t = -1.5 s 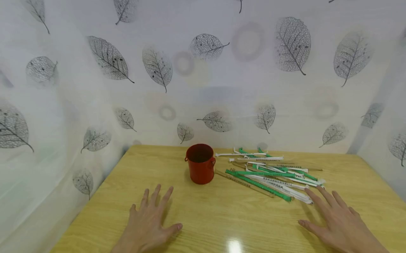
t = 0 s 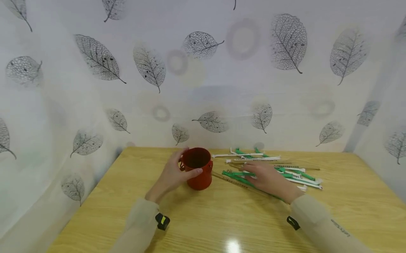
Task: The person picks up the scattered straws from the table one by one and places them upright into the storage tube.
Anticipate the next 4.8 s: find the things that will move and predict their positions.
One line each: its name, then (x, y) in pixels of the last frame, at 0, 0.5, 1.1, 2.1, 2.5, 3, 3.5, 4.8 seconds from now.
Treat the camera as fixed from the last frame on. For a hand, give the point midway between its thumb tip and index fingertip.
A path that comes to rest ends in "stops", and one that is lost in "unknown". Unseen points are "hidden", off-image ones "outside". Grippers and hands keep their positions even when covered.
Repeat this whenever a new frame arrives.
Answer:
red metal bucket: (197, 169) (204, 177) (207, 180) stops
green wrapped straw: (258, 175) (256, 175) (265, 157) (221, 150) (220, 155) (209, 154) stops
white wrapped straw: (275, 189) (275, 189) (275, 189) hidden hidden hidden (275, 188) (259, 151)
left hand: (195, 159) (199, 168) stops
right hand: (242, 175) (238, 173) (244, 139) (220, 130) (220, 141) (229, 145) (246, 178) (253, 131)

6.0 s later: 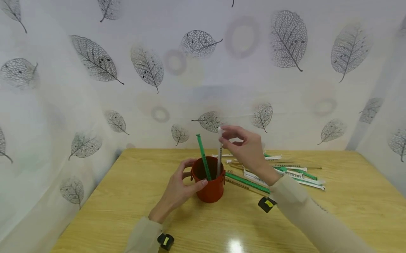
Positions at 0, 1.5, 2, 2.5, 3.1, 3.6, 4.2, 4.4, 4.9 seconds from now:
white wrapped straw: (219, 153) (204, 158) stops
white wrapped straw: hidden hidden (279, 166) (277, 165) (262, 147) (238, 135) (219, 152) (219, 155) (218, 158)
right hand: (221, 135) (257, 172) (255, 165) (253, 162) (249, 139) (241, 115) (219, 134) (218, 140) (217, 146)

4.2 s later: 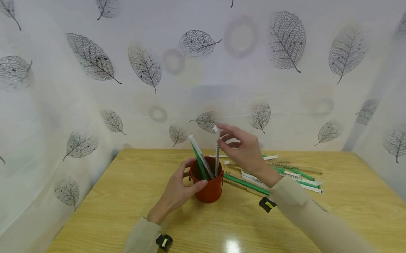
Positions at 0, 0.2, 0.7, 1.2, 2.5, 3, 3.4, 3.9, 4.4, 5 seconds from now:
white wrapped straw: (218, 153) (217, 156) (216, 159) (204, 158) stops
brown wrapped straw: hidden hidden hidden hidden (260, 173) (259, 173) (257, 166) (247, 156) (236, 141) (217, 138)
right hand: (218, 135) (217, 141) (216, 146) (231, 144) (244, 171) (239, 167) (237, 156) (236, 144) (233, 123) (217, 122)

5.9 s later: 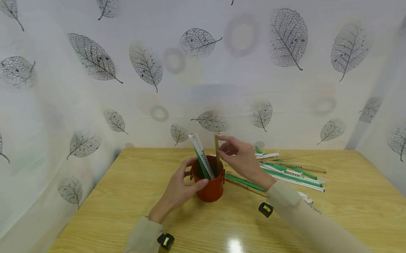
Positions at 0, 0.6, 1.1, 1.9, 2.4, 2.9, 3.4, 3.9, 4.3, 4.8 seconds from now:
brown wrapped straw: (218, 154) (206, 154) stops
brown wrapped straw: (243, 186) (243, 186) (247, 186) (252, 185) (253, 178) (255, 160) (239, 133) (217, 143) (215, 152) (215, 156)
right hand: (218, 146) (227, 151) (228, 180) (247, 187) (239, 170) (244, 142) (242, 115) (219, 126) (214, 140) (214, 146)

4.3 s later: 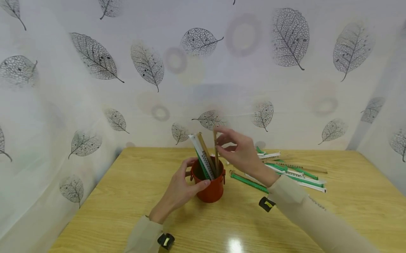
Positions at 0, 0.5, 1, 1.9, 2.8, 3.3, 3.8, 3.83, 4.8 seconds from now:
brown wrapped straw: (216, 152) (217, 156) (208, 154) stops
green wrapped straw: (262, 188) (262, 188) (262, 188) (262, 186) (243, 139) (221, 134) (216, 149) (217, 151) (210, 154)
right hand: (215, 139) (215, 145) (229, 165) (238, 173) (243, 115) (224, 113) (217, 132) (217, 133) (227, 151)

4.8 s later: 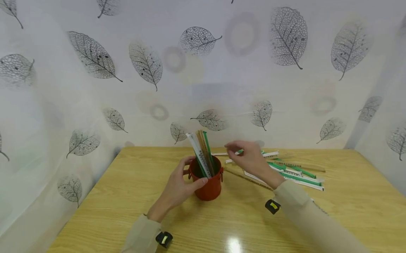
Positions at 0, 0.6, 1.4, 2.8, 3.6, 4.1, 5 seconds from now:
brown wrapped straw: (250, 180) (250, 180) (255, 167) (217, 146) (215, 156) (211, 154) (211, 154)
right hand: (225, 151) (229, 172) (237, 146) (219, 129) (214, 143) (229, 145) (248, 174)

